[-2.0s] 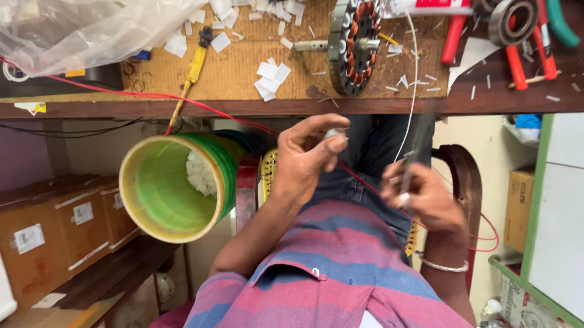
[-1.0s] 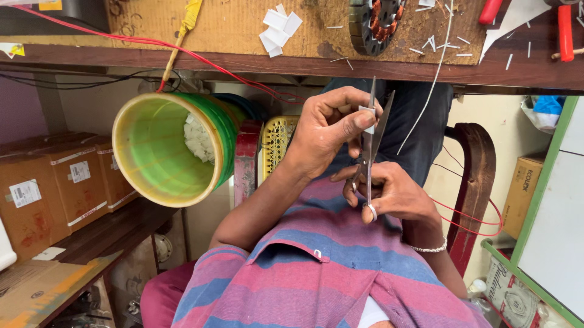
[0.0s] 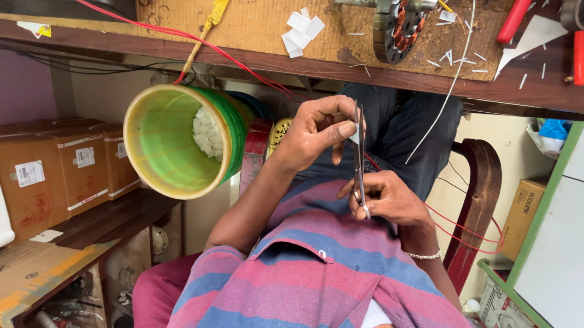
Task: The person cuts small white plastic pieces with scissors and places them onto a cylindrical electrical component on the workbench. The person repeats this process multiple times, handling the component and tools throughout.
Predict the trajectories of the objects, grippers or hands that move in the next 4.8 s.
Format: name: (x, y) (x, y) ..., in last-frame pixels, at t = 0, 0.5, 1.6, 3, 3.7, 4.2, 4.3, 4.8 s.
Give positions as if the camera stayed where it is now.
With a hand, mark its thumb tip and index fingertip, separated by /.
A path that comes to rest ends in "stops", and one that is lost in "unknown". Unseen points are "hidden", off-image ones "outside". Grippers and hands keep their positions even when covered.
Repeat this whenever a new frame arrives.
steel scissors: (360, 159) (495, 146) (373, 166) (358, 161) (354, 165) (496, 154) (499, 150) (535, 110)
small white plastic piece: (353, 133) (381, 145) (370, 125) (351, 129) (347, 138) (390, 138) (392, 136) (401, 128)
left hand: (351, 128)/(357, 125) (374, 154)/(388, 108) (369, 131)/(375, 66) (350, 126)/(355, 119) (347, 135)/(350, 129) (380, 139)/(382, 133) (386, 139)/(389, 132) (393, 131)/(398, 116)
right hand: (358, 214)/(346, 198) (405, 160)/(414, 135) (378, 237)/(335, 192) (363, 226)/(339, 192) (356, 224)/(350, 208) (391, 139)/(408, 127) (395, 142)/(409, 131) (412, 139)/(418, 114)

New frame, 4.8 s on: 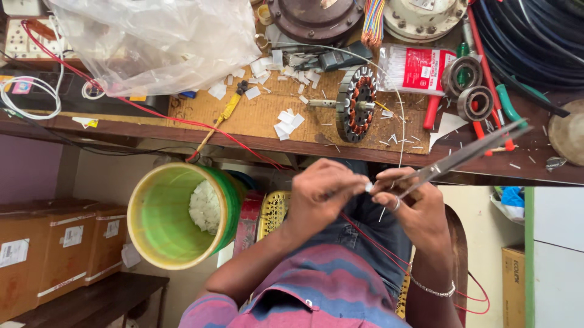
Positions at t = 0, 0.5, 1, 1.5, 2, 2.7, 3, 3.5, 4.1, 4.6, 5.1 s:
steel scissors: (440, 168) (363, 194) (365, 194) (370, 198) (369, 196) (459, 122) (465, 88) (447, 93) stops
small white plastic piece: (369, 187) (360, 148) (358, 152) (365, 157) (363, 157) (331, 144) (357, 160) (375, 181) (379, 180) (376, 181) (374, 181)
left hand: (361, 187)/(363, 176) (355, 147)/(356, 140) (352, 151)/(354, 144) (360, 155)/(361, 147) (358, 156)/(361, 153) (328, 147)/(329, 140) (349, 164)/(345, 155) (367, 183)/(370, 170) (375, 182)/(369, 181) (376, 214)/(382, 209) (372, 188)/(369, 183)
right hand: (379, 196)/(382, 178) (358, 247)/(340, 211) (357, 247)/(347, 221) (360, 252)/(348, 219) (358, 249)/(350, 226) (449, 159)/(471, 139) (466, 92)/(467, 82) (379, 186)/(382, 181) (384, 181)/(389, 173) (388, 199)/(393, 195) (374, 183)/(382, 181)

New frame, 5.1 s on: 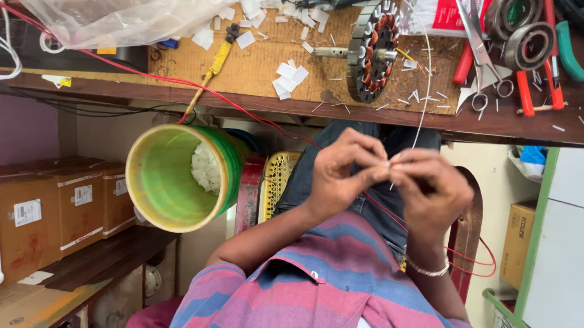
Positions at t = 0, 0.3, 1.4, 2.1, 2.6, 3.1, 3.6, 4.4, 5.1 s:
small white plastic piece: (389, 164) (387, 100) (368, 65) (377, 60) hidden hidden hidden hidden hidden
round stator with copper coils and shaft: (372, 53) (372, 53) (364, 59) (367, 58) (370, 57) (374, 58) (374, 61) (372, 65) (391, 72)
left hand: (386, 173)/(384, 167) (370, 104)/(345, 73) (373, 88)/(359, 53) (372, 89)/(357, 53) (371, 82)/(346, 41) (372, 85)/(354, 49) (371, 81)/(353, 48) (354, 53)/(333, 54) (382, 93)/(359, 62)
right hand: (388, 165)/(398, 164) (393, 107)/(398, 103) (373, 67)/(373, 64) (380, 63)/(382, 60) (380, 54)/(383, 49) (396, 84)/(381, 58) (404, 88)/(384, 62) (501, 130)/(493, 122) (495, 87)/(488, 80)

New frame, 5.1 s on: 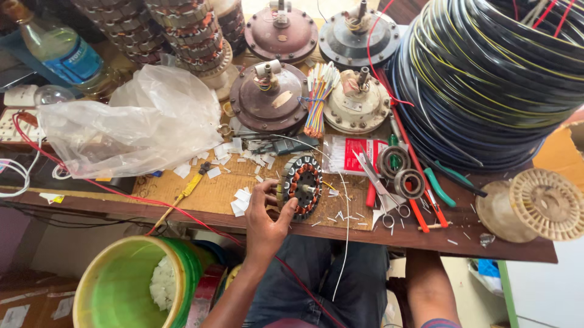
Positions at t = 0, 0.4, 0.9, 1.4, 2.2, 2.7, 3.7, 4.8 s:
small white plastic piece: hidden hidden hidden hidden hidden hidden (282, 204) (289, 255)
left hand: (294, 200)/(277, 182) (294, 202)/(277, 185) (292, 201)/(275, 184) (289, 199)/(271, 182) (291, 201)/(273, 181) (230, 199)/(222, 193) (278, 218)/(282, 203) (290, 259)/(287, 248)
right hand: (400, 195)/(395, 190) (398, 195)/(393, 191) (393, 199)/(389, 196) (393, 199)/(389, 197) (410, 196)/(407, 193) (441, 268)/(438, 263) (445, 281)/(443, 277) (391, 214)/(401, 196)

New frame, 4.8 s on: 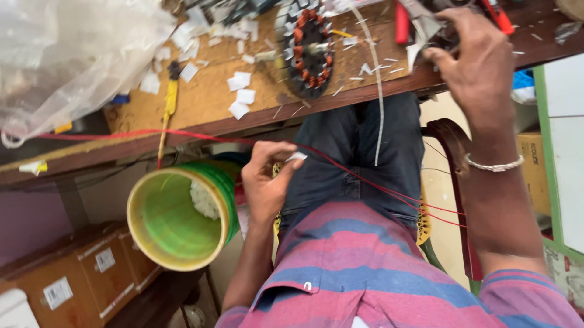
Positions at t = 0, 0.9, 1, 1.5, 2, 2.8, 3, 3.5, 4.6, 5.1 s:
steel scissors: (425, 23) (395, 100) (388, 111) (396, 126) (393, 139) (328, 174) (324, 172) (317, 173) (395, 135) (353, 124)
small white plastic piece: (297, 157) (335, 156) (332, 156) (339, 159) (328, 155) (307, 148) (302, 146) (294, 148) (295, 155) (313, 161)
left hand: (300, 160)/(292, 149) (329, 159)/(318, 136) (329, 160)/(323, 148) (335, 162)/(329, 158) (336, 160)/(335, 154) (305, 148)/(310, 136) (300, 146)/(303, 136) (293, 147)/(297, 138) (296, 146)/(301, 138) (330, 186)/(340, 150)
right hand: (427, 53)/(445, 18) (358, 160)/(358, 135) (349, 160)/(353, 138) (345, 159)/(354, 146) (337, 155)/(349, 143) (352, 235)/(322, 207) (348, 232)/(321, 206) (340, 231)/(318, 206) (361, 185)/(345, 151) (334, 179)/(332, 165)

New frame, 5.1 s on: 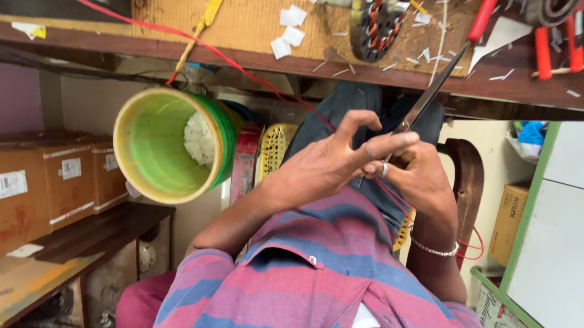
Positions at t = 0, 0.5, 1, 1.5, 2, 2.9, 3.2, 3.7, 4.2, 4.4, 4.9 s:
steel scissors: (411, 118) (482, 173) (467, 168) (362, 164) (355, 155) (349, 164) (392, 151) (459, 131) (375, 147) stops
small white plastic piece: (361, 140) (383, 153) (368, 138) (354, 123) (343, 113) (334, 132) (341, 123) (379, 129) (375, 112) (372, 107) (371, 105)
left hand: (367, 171)/(408, 135) (386, 159)/(384, 150) (380, 147)/(386, 142) (352, 122)/(365, 101) (342, 112)/(351, 101) (330, 124)/(338, 120) (331, 115)/(337, 111) (371, 133)/(376, 117) (370, 109)/(374, 99) (367, 107)/(370, 95) (366, 103)/(370, 93)
right hand: (368, 167)/(368, 153) (396, 162)/(412, 151) (390, 139)/(410, 138) (374, 229)/(333, 193) (361, 216)/(336, 187) (356, 222)/(347, 205) (354, 196)/(356, 185) (382, 130)/(400, 124) (360, 203)/(349, 160) (362, 205)/(348, 167) (363, 199)/(351, 166)

